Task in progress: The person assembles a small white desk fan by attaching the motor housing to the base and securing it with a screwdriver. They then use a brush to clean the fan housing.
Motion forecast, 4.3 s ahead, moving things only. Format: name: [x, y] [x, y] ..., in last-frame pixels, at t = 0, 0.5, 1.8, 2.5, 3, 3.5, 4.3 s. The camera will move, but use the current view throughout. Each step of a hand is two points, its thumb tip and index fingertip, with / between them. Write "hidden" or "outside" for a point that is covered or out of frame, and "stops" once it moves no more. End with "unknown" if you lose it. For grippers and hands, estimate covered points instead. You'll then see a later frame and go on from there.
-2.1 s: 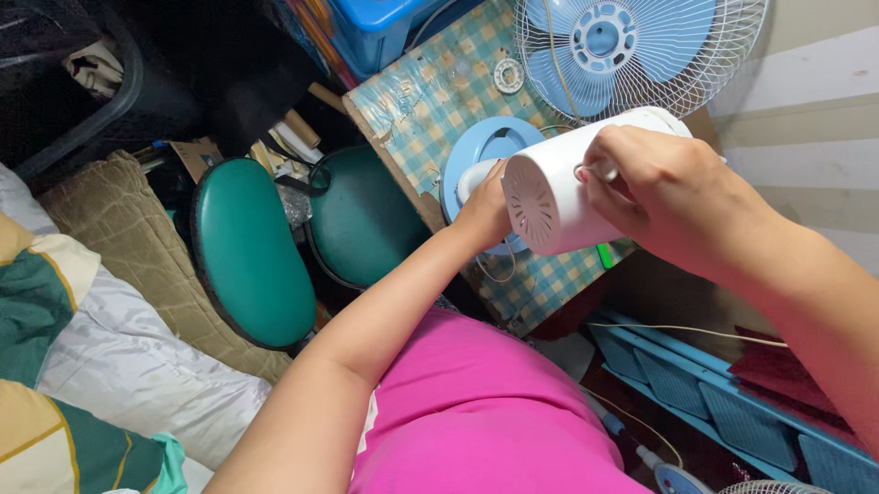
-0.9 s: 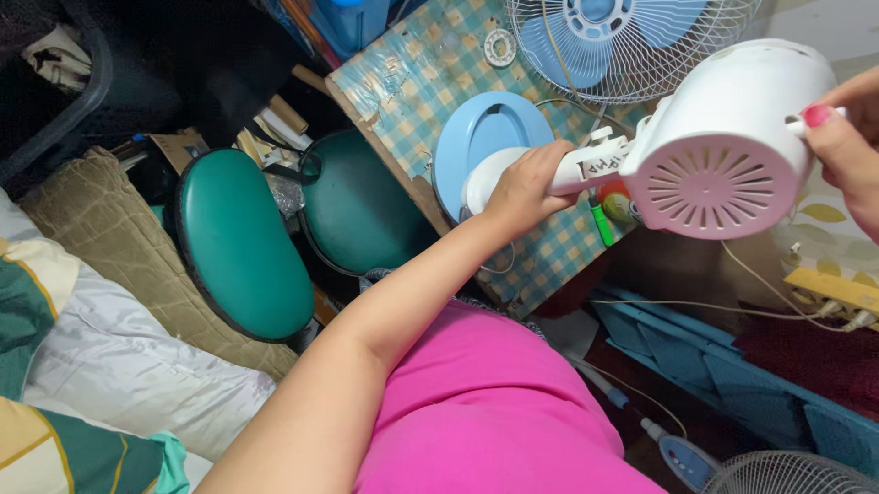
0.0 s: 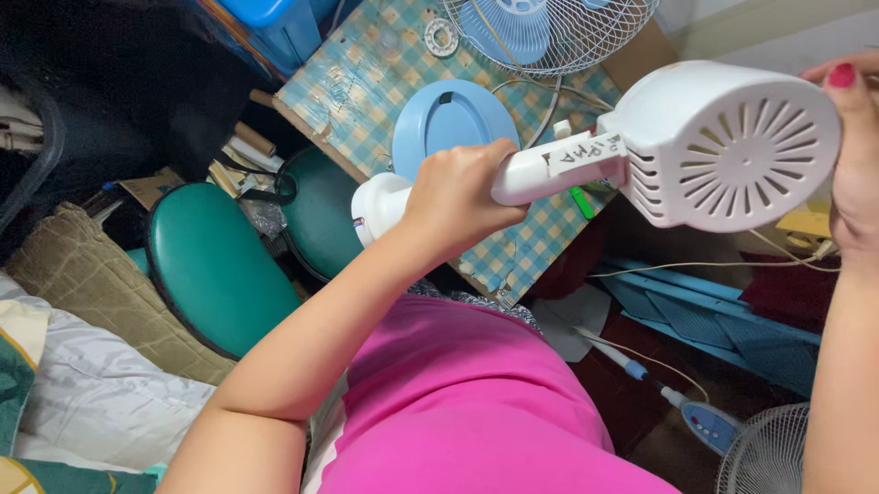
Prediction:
white desk fan body (motor housing and stand): [632, 158] [571, 114] [528, 127] [460, 161] [468, 156] [486, 170] [486, 167]
left hand: [523, 203]/[511, 166] [515, 199]/[508, 164] [476, 202]/[469, 158] [383, 146]/[320, 53] [396, 156]/[328, 65] [440, 213]/[335, 84] [421, 210]/[313, 72]
right hand: [827, 100]/[813, 104] [866, 85]/[833, 76] [490, 165]/[523, 115] [475, 205]/[498, 168] [484, 211]/[506, 168] [515, 222]/[540, 177] [515, 228]/[535, 167]

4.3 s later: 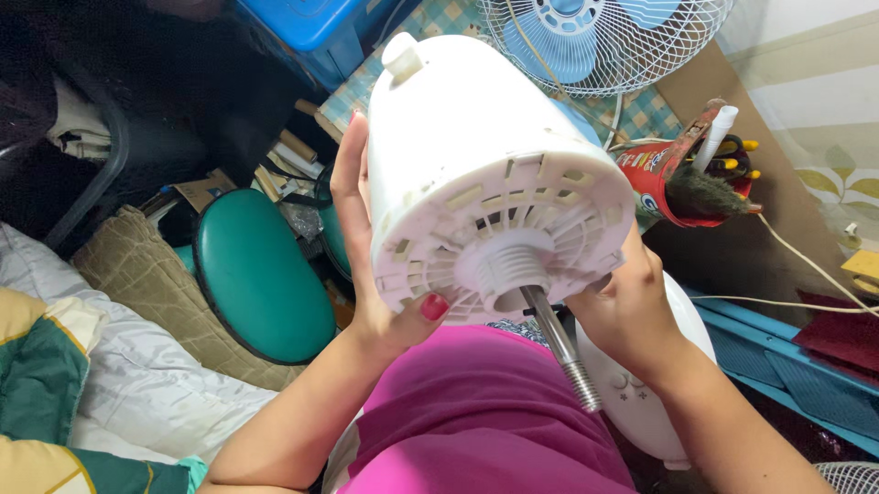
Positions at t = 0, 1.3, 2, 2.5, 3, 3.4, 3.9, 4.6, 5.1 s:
white desk fan body (motor housing and stand): [522, 220] [722, 220] [678, 236] [573, 230] [524, 219] [501, 213] [495, 214] [436, 239] [421, 232]
round light blue fan base plate: [580, 126] [534, 172] [510, 164] [497, 139] stops
left hand: [449, 291]/[349, 121] [490, 216]/[462, 188] [478, 208]/[496, 195] [441, 176]/[432, 129] [493, 243]/[479, 135] [475, 218]/[454, 145] [463, 227]/[441, 155] [429, 272]/[392, 206] [431, 264]/[399, 198]
right hand: [549, 273]/[575, 212] [672, 265]/[740, 217] [646, 289]/[678, 247] [574, 274]/[597, 231] [528, 263]/[549, 226] [506, 256]/[518, 225] [521, 248]/[539, 221] [440, 241]/[458, 250] [424, 231]/[444, 235]

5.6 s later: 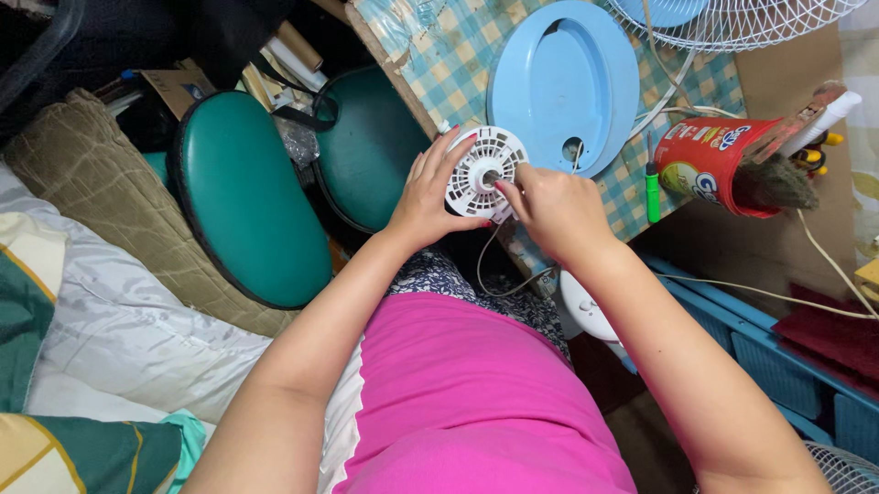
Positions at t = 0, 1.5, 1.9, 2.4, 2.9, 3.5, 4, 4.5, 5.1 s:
white desk fan body (motor housing and stand): [492, 185] [564, 210] [607, 219] [640, 247] [666, 290] [708, 328] [698, 321] [702, 311] [728, 315]
left hand: [486, 224]/[471, 138] [535, 247]/[556, 157] [589, 265]/[636, 191] [630, 272]/[699, 272] [625, 344]/[730, 283] [632, 343]/[752, 284] [635, 337]/[749, 288] [646, 340]/[775, 281] [682, 346]/[806, 286]
right hand: [500, 188]/[525, 193] [621, 233]/[623, 242] [706, 270]/[697, 265] [713, 318]/[698, 307] [693, 339]/[693, 333] [714, 362]/[780, 321] [705, 340]/[759, 311] [696, 362]/[822, 316] [721, 350]/[732, 333]

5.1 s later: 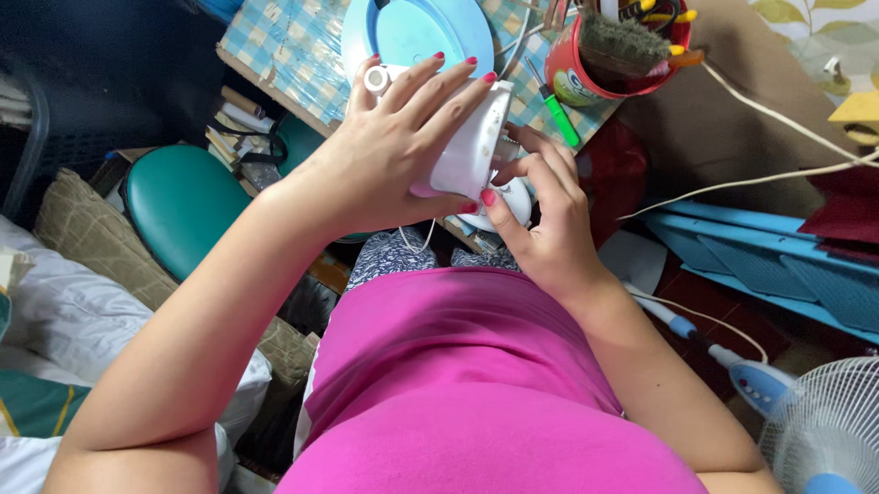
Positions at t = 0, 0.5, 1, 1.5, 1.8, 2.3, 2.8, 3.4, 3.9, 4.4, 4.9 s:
white desk fan body (motor housing and stand): [464, 154] [464, 156] [466, 158] [463, 159] [460, 156] [457, 174] [437, 156] [435, 162] [533, 213] [508, 247] [444, 222]
left hand: [459, 212]/[486, 78] [458, 205]/[485, 89] [458, 200]/[486, 94] [469, 198]/[482, 95] [471, 188]/[474, 86] [451, 227]/[482, 120] [415, 221]/[444, 76] [408, 216]/[438, 98] [410, 282]/[362, 75] [398, 234]/[401, 162] [255, 129]/[272, 81]
right hand: [485, 196]/[506, 177] [494, 201]/[503, 182] [491, 197]/[503, 181] [468, 218]/[506, 186] [465, 199]/[501, 188] [492, 214]/[533, 116] [520, 204]/[536, 189] [432, 170]/[425, 139] [503, 220]/[501, 178] [475, 238]/[483, 203] [481, 186]/[504, 165]

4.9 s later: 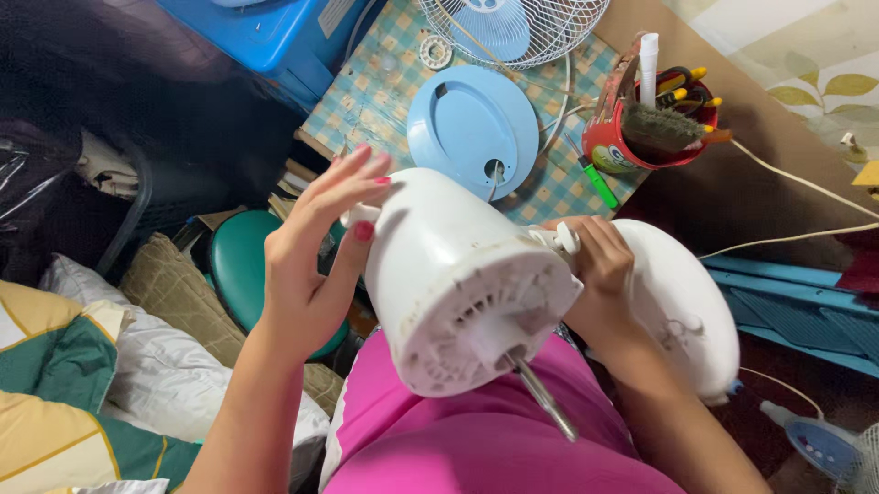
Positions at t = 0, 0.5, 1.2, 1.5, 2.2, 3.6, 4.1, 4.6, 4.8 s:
white desk fan body (motor housing and stand): [508, 288] [487, 291] [501, 271] [496, 264] [478, 181] [474, 199] [468, 196] [464, 190] [472, 193]
left hand: [369, 220]/[385, 184] [358, 283]/[407, 233] [412, 392]/[449, 297] [396, 366]/[442, 296] [431, 188]/[396, 123] [451, 219]/[410, 144] [445, 197]/[407, 139] [444, 197]/[402, 141] [445, 218]/[408, 139]
right hand: [532, 251]/[553, 234] [523, 261]/[559, 231] [536, 246]/[565, 224] [529, 252]/[561, 227] [490, 217]/[509, 187] [489, 240]/[509, 213] [485, 232]/[511, 203] stops

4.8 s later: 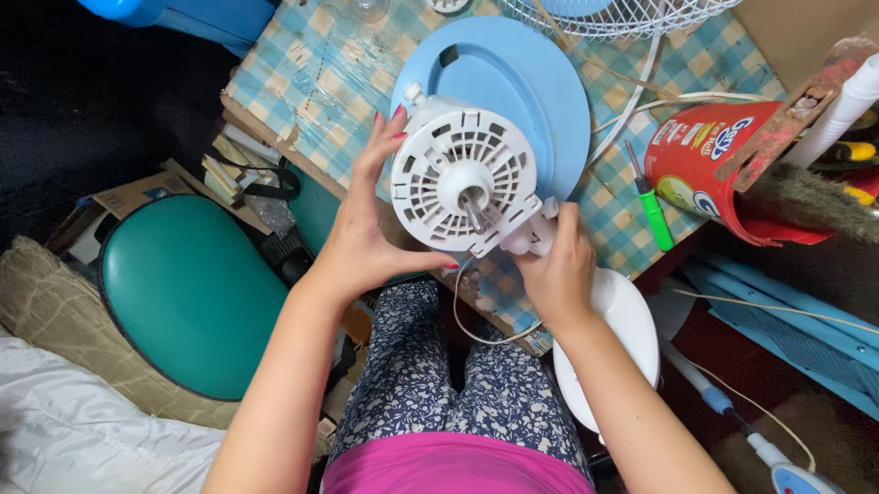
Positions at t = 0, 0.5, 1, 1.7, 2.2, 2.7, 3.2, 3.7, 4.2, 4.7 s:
white desk fan body (motor housing and stand): [497, 209] [494, 228] [492, 231] [481, 241] [483, 255] [499, 272] [481, 266] [480, 250] [493, 222] [475, 197]
left hand: [457, 265]/[404, 132] [440, 265]/[425, 127] [433, 264]/[417, 126] [425, 287]/[351, 191] [426, 269]/[331, 254] [394, 315]/[366, 302] [415, 312]/[330, 246] [424, 293]/[362, 185] [427, 260]/[397, 131] [423, 239]/[388, 115]
right hand: [506, 239]/[549, 212] [510, 254]/[556, 227] [506, 257]/[548, 229] [541, 251]/[564, 217] [561, 275]/[581, 244] [573, 276]/[587, 250] [564, 286]/[578, 251] [519, 267]/[561, 234] [510, 273]/[536, 220] [498, 241]/[529, 204]

